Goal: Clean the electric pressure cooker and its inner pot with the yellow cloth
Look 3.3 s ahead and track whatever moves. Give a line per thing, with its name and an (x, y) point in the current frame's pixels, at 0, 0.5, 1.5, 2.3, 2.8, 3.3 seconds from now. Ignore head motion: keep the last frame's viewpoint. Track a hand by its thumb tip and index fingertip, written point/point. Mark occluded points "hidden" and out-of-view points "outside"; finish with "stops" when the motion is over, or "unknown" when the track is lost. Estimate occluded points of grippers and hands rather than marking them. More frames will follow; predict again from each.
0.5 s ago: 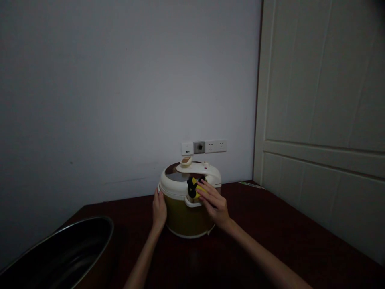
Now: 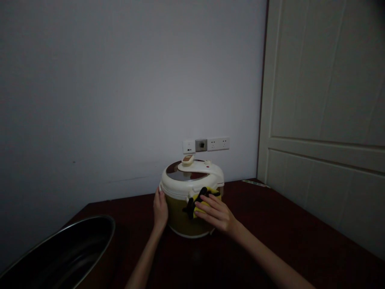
yellow cloth: (202, 202) (232, 193) (224, 199) (224, 200) (224, 203) hidden
left hand: (161, 191)/(161, 185) (161, 191)/(161, 185) (161, 191)/(161, 185) (161, 191)/(161, 185) (161, 191)/(162, 185) (150, 184)/(150, 179)
right hand: (205, 216)/(194, 215) (234, 185)/(232, 182) (224, 189)/(224, 184) (224, 189)/(223, 188) (226, 195)/(223, 194) unknown

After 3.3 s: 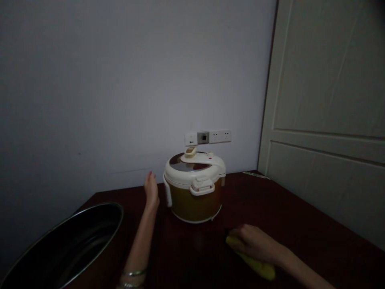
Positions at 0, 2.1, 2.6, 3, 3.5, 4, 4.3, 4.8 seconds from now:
yellow cloth: hidden (239, 239) (239, 239) (239, 239) (249, 256) (233, 233) (211, 186) (195, 188)
electric pressure cooker: (194, 193) (188, 197) (186, 196) stops
hinged cooker lid: (194, 164) (186, 165) (184, 167) stops
left hand: (154, 174)/(153, 169) (163, 151)/(162, 165) (161, 157)/(156, 171) (157, 159)/(154, 177) (165, 135)/(164, 144) (159, 169)/(160, 181) (163, 171)/(162, 184) (163, 172)/(162, 183)

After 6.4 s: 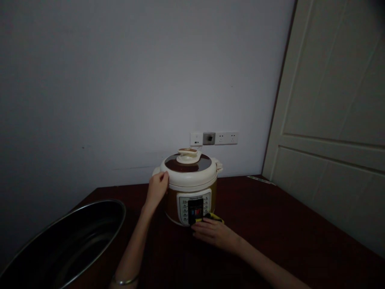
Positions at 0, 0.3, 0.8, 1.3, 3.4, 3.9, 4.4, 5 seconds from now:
yellow cloth: (208, 220) (211, 259) (218, 249) stops
hinged cooker lid: (188, 165) (188, 165) (188, 167) (188, 167) hidden hidden hidden (243, 137)
left hand: (169, 172)/(167, 183) (168, 173)/(167, 184) (155, 173)/(157, 180) (152, 173)/(152, 172) (153, 173)/(155, 177) (153, 173)/(155, 176) (154, 172)/(156, 176) (154, 170)/(148, 165)
right hand: (205, 238)/(194, 237) (212, 274)/(200, 264) (182, 151)/(182, 146) (176, 155)/(179, 152) unknown

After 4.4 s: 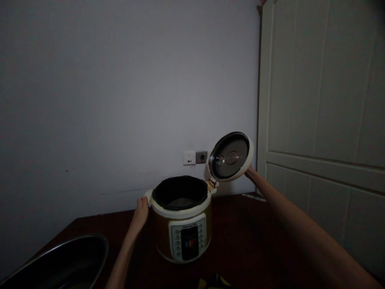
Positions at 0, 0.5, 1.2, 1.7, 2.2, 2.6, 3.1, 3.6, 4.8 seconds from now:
yellow cloth: (214, 283) (214, 283) (214, 283) (214, 283) (214, 283) (214, 283) (214, 283) hidden outside
metal inner pot: (61, 266) (61, 266) (61, 266) (61, 266) outside outside outside outside outside
left hand: (145, 197)/(147, 201) (146, 194)/(139, 189) (79, 211)/(89, 202) outside outside outside outside outside outside

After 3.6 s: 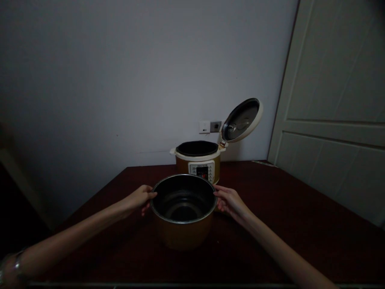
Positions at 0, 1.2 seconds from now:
metal inner pot: (183, 210) (208, 212)
left hand: (161, 194)/(156, 198) (180, 190)/(178, 194)
right hand: (214, 193)/(211, 186) (249, 212)/(238, 202)

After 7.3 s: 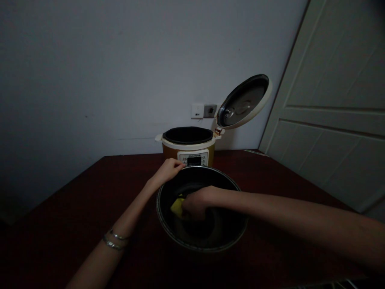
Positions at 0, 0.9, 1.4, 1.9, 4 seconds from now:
yellow cloth: (179, 208) (179, 206) (202, 221) (196, 198) (197, 174)
right hand: (193, 217)/(192, 216) (194, 223)/(185, 219) (220, 240)/(221, 236) (207, 207)/(197, 207) (208, 182)/(210, 185)

